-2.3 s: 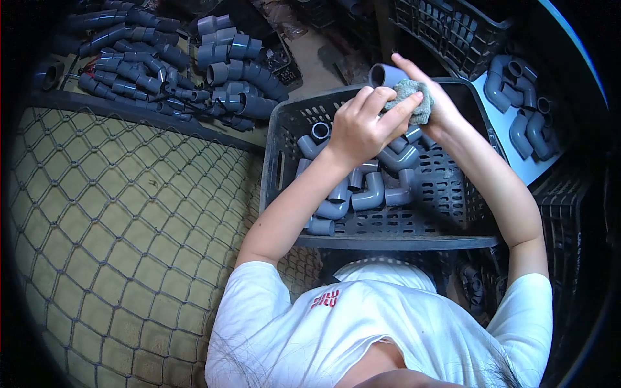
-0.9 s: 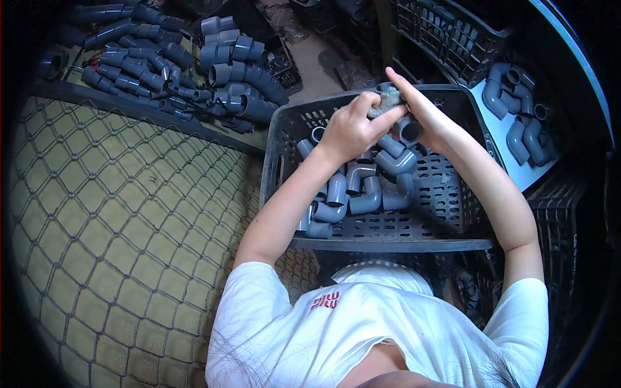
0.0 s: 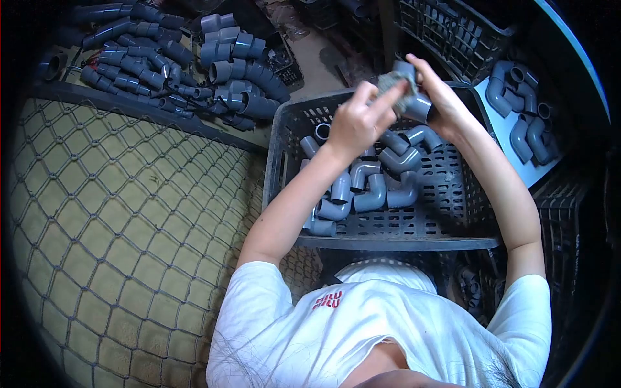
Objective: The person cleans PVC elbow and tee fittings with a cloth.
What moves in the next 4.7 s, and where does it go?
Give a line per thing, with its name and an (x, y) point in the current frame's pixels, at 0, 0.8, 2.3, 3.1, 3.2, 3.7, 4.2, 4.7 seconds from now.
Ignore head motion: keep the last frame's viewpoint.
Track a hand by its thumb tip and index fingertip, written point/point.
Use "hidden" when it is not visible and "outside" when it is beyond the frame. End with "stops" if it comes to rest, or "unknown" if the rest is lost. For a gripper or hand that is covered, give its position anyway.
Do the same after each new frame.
green cleaning cloth: (394, 87) (399, 94) (398, 87) (372, 71) (409, 90) (383, 80) (386, 80) (354, 70)
gray PVC elbow fitting: (412, 91) (416, 88) (412, 80) (407, 74) (399, 70) (401, 81) (396, 77) (385, 77)
left hand: (391, 109)/(403, 85) (393, 118)/(412, 93) (394, 111)/(414, 82) (374, 90)/(376, 58) (397, 109)/(415, 82) (377, 98)/(384, 69) (377, 98)/(390, 74) (350, 87)/(355, 59)
right hand: (413, 56)/(397, 79) (417, 51)/(397, 69) (421, 49)/(394, 71) (424, 46)/(384, 54) (425, 47)/(383, 48) (417, 61)/(392, 40) (416, 58)/(399, 34) (383, 99)/(393, 46)

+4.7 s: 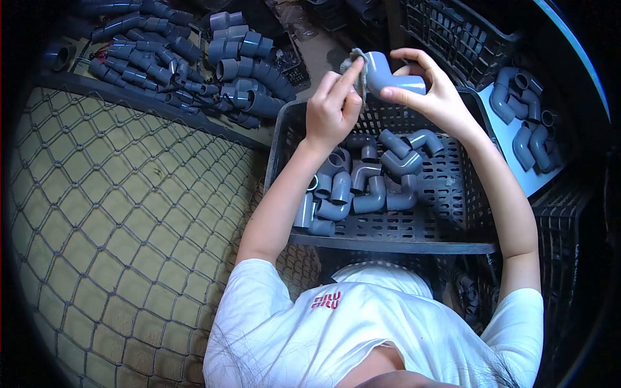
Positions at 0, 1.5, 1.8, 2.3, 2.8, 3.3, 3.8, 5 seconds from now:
green cleaning cloth: (356, 72) (363, 70) (362, 72) (361, 70) (363, 70) (367, 82) (362, 86) (331, 79)
left hand: (352, 88)/(358, 61) (366, 100)/(376, 63) (364, 95)/(372, 60) (372, 93)/(367, 66) (363, 83)/(357, 72) (375, 95)/(367, 58) (369, 99)/(359, 85) (337, 73)/(335, 65)
right hand: (384, 101)/(395, 49) (396, 99)/(374, 82) (390, 89)/(392, 50) (385, 80)/(385, 58) (383, 92)/(380, 65) (386, 93)/(376, 64) (386, 86)/(381, 62) (380, 103)/(380, 70)

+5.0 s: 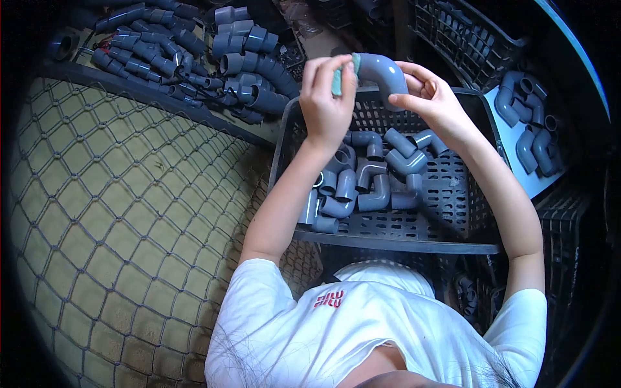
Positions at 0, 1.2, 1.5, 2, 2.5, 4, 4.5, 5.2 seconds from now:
green cleaning cloth: (343, 75) (378, 95) (375, 94) (390, 96) (366, 80) (391, 96) (356, 75) hidden
gray PVC elbow fitting: (386, 75) (400, 78) (398, 78) (390, 70) (517, 66) (543, 156) (529, 158) (529, 158)
left hand: (349, 68)/(348, 61) (394, 88)/(389, 80) (387, 89)/(383, 79) (395, 91)/(391, 83) (371, 65)/(367, 56) (396, 85)/(395, 75) (330, 57)/(354, 55) (373, 137)/(366, 127)
right hand: (393, 101)/(391, 68) (399, 101)/(402, 54) (395, 102)/(399, 60) (396, 97)/(405, 75) (522, 70)/(522, 69) (558, 163)/(559, 162) (522, 116)/(520, 111) (351, 111)/(366, 117)

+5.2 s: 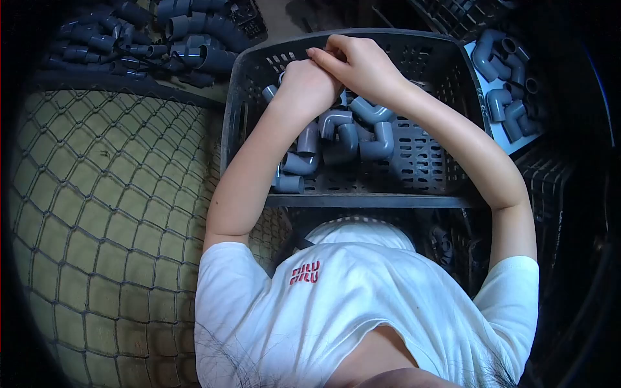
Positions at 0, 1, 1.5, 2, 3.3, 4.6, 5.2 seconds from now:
green cleaning cloth: hidden (322, 114) (325, 113) (328, 93) (338, 41) (353, 50) (319, 29)
left hand: (338, 84)/(329, 74) (331, 95)/(325, 91) (337, 99)/(325, 97) (327, 108)/(325, 85) (305, 12)/(322, 15) (333, 41)/(341, 39) (310, 29)/(311, 21)
right hand: (313, 54)/(330, 61) (491, 101)/(508, 90) (497, 109)/(522, 99) (383, 130)/(381, 119) (377, 23)/(381, 28) (382, 27)/(358, 29) (369, 125)/(378, 106)

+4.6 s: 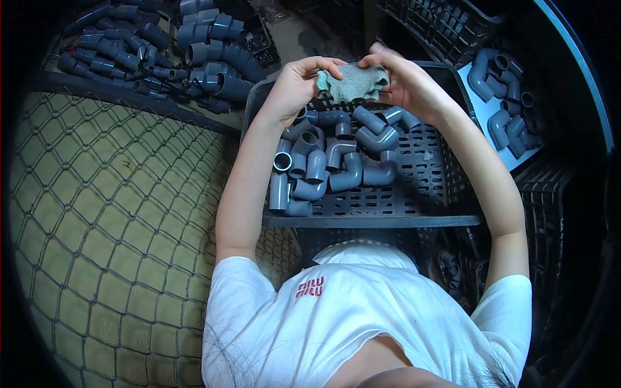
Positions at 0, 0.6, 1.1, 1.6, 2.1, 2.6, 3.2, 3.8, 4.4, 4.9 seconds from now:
green cleaning cloth: (351, 83) (322, 64) (317, 49) (363, 41) (396, 61) (401, 61) (401, 80) (376, 58) (359, 52) (359, 66)
gray PVC elbow fitting: (384, 172) (384, 172) (354, 115) (385, 70) (386, 53) (393, 47) (398, 54) (380, 80) (365, 77) (371, 84)
left hand: (334, 75)/(341, 74) (315, 65)/(316, 57) (314, 50)/(305, 41) (373, 69)/(375, 41) (388, 97)/(410, 74) (383, 90)/(408, 73) (382, 104)/(405, 84) (370, 88)/(389, 70) (346, 69)/(358, 50) (350, 81)/(367, 68)
right hand: (375, 61)/(356, 64) (370, 152)/(379, 134) (354, 122)/(355, 123) (397, 43)/(366, 54) (411, 44)/(376, 46) (411, 37)/(377, 46) (419, 36)/(375, 48) (417, 37)/(372, 48) (352, 101)/(368, 35) (376, 108)/(372, 36)

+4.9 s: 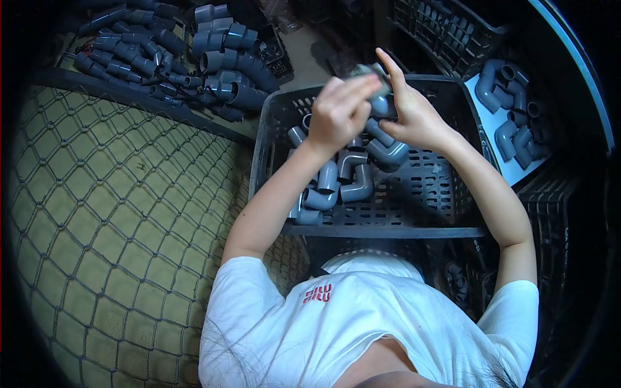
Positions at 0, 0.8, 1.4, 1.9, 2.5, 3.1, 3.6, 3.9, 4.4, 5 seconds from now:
green cleaning cloth: (369, 80) (359, 71) (386, 75) (390, 63) (413, 84) (409, 83) (397, 81) (393, 87) (403, 83) (395, 78)
gray PVC elbow fitting: (380, 97) (373, 89) (404, 65) (406, 81) (416, 67) (401, 72) (400, 75) (402, 80) (411, 77) (411, 70)
left hand: (361, 94)/(376, 81) (343, 84)/(354, 66) (390, 99)/(391, 73) (392, 90)/(408, 72) (397, 108)/(419, 97) (398, 108)/(426, 99) (393, 106)/(418, 96) (385, 100)/(409, 89) (397, 98)/(404, 88) (393, 93)/(400, 82)
right hand: (386, 120)/(381, 51) (380, 109)/(389, 40) (423, 54)/(401, 55) (425, 59)/(394, 73) (428, 52)/(404, 61) (417, 63)/(391, 73) (419, 63)/(390, 73) (417, 64)/(392, 75) (424, 56)/(394, 68) (433, 53)/(408, 61)

